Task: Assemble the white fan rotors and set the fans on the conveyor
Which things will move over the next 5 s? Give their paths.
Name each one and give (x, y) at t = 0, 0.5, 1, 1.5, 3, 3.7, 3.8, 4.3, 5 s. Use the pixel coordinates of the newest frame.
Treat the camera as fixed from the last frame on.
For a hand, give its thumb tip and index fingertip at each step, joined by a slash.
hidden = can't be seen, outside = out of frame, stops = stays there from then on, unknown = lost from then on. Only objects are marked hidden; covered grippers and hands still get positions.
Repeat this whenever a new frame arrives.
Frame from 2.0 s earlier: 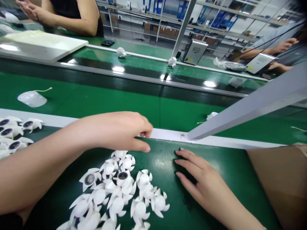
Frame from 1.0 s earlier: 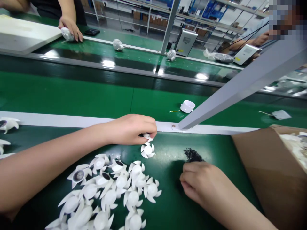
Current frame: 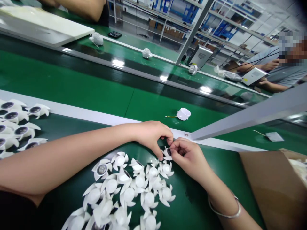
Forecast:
white fan rotor: (166, 169) (166, 169) (166, 169) (166, 169) (169, 169) (172, 154) (176, 153) (172, 157) (170, 159)
white wired fan housing: (183, 114) (183, 114) (183, 114) (162, 110) (167, 114) stops
left hand: (161, 159)/(169, 146) (163, 155)/(169, 150) (163, 154)/(170, 150) (164, 152)/(170, 146) (171, 180)/(176, 166) (166, 154)/(173, 160) (165, 151)/(169, 160) (166, 163)/(177, 153) (164, 164)/(176, 153)
right hand: (172, 151)/(171, 153) (173, 154)/(170, 155) (180, 154)/(174, 149) (162, 114)/(156, 107) (193, 157)/(189, 156) (197, 188)/(195, 195) (197, 188)/(195, 194) (187, 168)/(186, 170) (175, 160)/(172, 160)

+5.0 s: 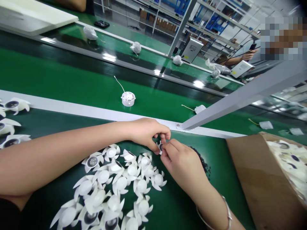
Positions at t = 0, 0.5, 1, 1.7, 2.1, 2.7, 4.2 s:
white fan rotor: (128, 157) (128, 157) (128, 157) (128, 157) (128, 157) (132, 164) (161, 146)
white wired fan housing: (201, 109) (201, 109) (191, 120) (171, 142) (161, 140) (165, 145) (87, 79)
left hand: (156, 153)/(167, 142) (156, 153)/(166, 141) (155, 153)/(165, 141) (169, 129)/(164, 131) (166, 140)/(164, 132) (127, 173)/(141, 149) (156, 155)/(177, 138)
right hand: (166, 149)/(163, 149) (170, 150)/(165, 144) (179, 109)/(179, 98) (176, 152)/(176, 146) (165, 149)/(161, 144) (168, 149)/(165, 140) (174, 149)/(172, 153)

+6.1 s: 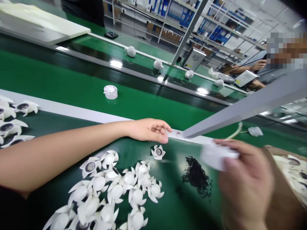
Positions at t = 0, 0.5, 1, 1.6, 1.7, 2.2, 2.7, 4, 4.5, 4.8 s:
white fan rotor: (142, 169) (142, 169) (142, 169) (147, 161) (148, 159) (154, 147) (161, 141) (158, 145) stops
white wired fan housing: (218, 157) (160, 149) (166, 143) (33, 83) stops
left hand: (168, 142)/(172, 134) (162, 149)/(167, 139) (148, 160)/(147, 148) (142, 165)/(153, 167) (144, 161)/(151, 163) (152, 152)/(158, 153) (157, 147)/(155, 151) (154, 154)/(169, 136) stops
right hand: (220, 158)/(219, 145) (166, 160)/(159, 154) (174, 154)/(169, 143) (189, 185)/(186, 196) (190, 187)/(187, 196) (189, 184)/(185, 194) (190, 186)/(184, 191) (164, 145)/(163, 147) (162, 147)/(161, 150) (163, 154)/(159, 151)

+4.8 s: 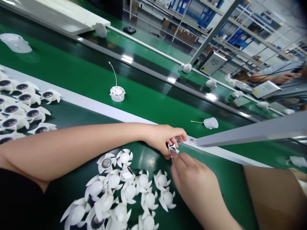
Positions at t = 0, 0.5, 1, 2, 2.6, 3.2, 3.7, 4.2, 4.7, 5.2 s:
white fan rotor: (162, 181) (162, 181) (162, 181) (162, 181) (165, 178) (174, 155) (174, 156) (171, 155) (174, 156) (175, 156)
white wired fan housing: (211, 123) (205, 124) (199, 125) (188, 169) (151, 98) stops
white wired fan housing: (298, 162) (298, 162) (298, 162) (298, 162) (298, 162) (298, 162) (298, 162) (298, 162) (298, 162) (289, 172)
left hand: (168, 159)/(186, 143) (167, 161)/(179, 147) (170, 162)/(185, 142) (183, 155)/(177, 143) (162, 184)/(174, 183) (170, 151)/(178, 162) (170, 164)/(184, 152) (168, 164)/(183, 151) (170, 166)/(182, 151) (171, 166)/(181, 151)
right hand: (179, 161)/(173, 156) (192, 117)/(192, 111) (191, 125)/(198, 121) (179, 170)/(176, 164) (202, 190)/(195, 195) (196, 186)/(191, 191) (181, 159)/(178, 162) (178, 159)/(176, 160) (216, 157)/(212, 153) (227, 139)/(227, 143)

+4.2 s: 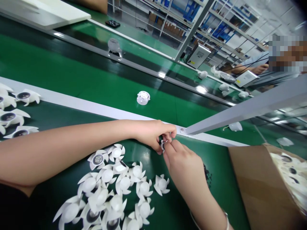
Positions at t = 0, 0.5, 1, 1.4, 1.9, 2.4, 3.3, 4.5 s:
white wired fan housing: (236, 127) (236, 127) (240, 139) (244, 148) (247, 158) (184, 165) (168, 144) (170, 103)
left hand: (159, 154)/(172, 140) (161, 155)/(171, 140) (162, 155)/(170, 140) (162, 155)/(171, 141) (161, 157)/(175, 140) (163, 153)/(177, 137) (171, 140)/(175, 129) (166, 183)/(169, 177)
right hand: (169, 148)/(167, 149) (202, 142)/(199, 139) (213, 126)/(214, 129) (213, 124)/(214, 128) outside (191, 173)/(193, 158) (170, 151)/(169, 147) (187, 177)/(185, 186)

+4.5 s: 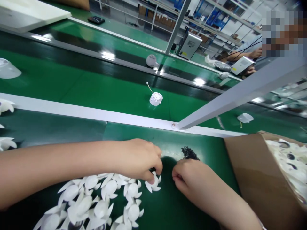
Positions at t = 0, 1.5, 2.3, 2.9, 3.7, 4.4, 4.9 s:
white fan rotor: (153, 182) (146, 175) (156, 150) (154, 155) (155, 154) (152, 154) (148, 155)
white wired fan housing: (246, 118) (246, 118) (246, 118) (246, 118) (246, 118) (189, 145) (125, 176)
left hand: (154, 183)/(159, 176) (140, 190)/(153, 180) (157, 143)/(167, 141) (151, 159)/(157, 152) (150, 159)/(159, 151) (149, 158)/(157, 148) (161, 148)/(157, 138)
right hand: (179, 173)/(177, 184) (182, 175)/(182, 185) (169, 160)/(168, 162) (161, 155)/(159, 159) (212, 127)/(212, 125) unknown

